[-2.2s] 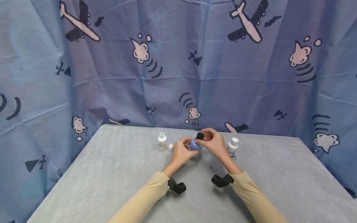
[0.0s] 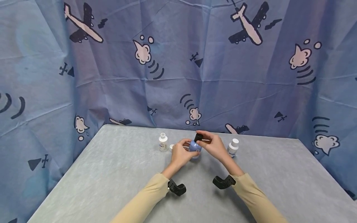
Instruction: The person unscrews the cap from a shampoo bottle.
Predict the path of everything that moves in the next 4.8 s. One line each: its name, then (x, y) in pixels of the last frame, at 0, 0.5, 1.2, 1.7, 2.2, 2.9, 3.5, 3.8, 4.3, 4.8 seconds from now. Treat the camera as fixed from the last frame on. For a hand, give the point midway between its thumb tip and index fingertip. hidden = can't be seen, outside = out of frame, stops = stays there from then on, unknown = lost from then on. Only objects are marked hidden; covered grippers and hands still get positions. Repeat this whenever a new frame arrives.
black bottle cap: (199, 138) (198, 138) (197, 138) (198, 139) (199, 139) (202, 138) (206, 138) (206, 139) (205, 142) (205, 147)
right hand: (203, 136) (203, 137) (202, 136) (201, 138) (202, 138) (206, 138) (209, 137) (210, 138) (210, 142) (210, 146)

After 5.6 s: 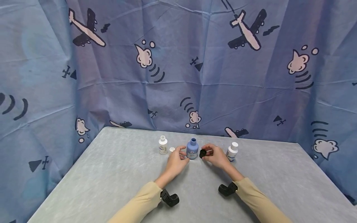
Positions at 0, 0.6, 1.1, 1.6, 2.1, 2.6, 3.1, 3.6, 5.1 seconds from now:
left hand: (194, 152) (207, 160) (218, 160) (228, 154) (235, 149) (239, 150) stops
right hand: (208, 153) (216, 153) (228, 157) (242, 152) (251, 146) (250, 144) (250, 145) (247, 142) (239, 143)

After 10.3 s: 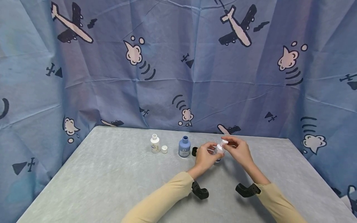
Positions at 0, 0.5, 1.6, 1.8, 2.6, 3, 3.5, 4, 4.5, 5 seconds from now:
white bottle cap: (224, 142) (224, 142) (224, 142) (224, 142) (224, 143) (224, 142) (226, 143) (230, 144) (229, 147) (227, 153)
left hand: (227, 149) (226, 148) (225, 149) (225, 149) (225, 150) (225, 149) (225, 149) (224, 148) (223, 149) (220, 153)
right hand: (228, 140) (227, 140) (227, 140) (226, 141) (226, 142) (227, 141) (229, 142) (233, 141) (232, 145) (231, 152)

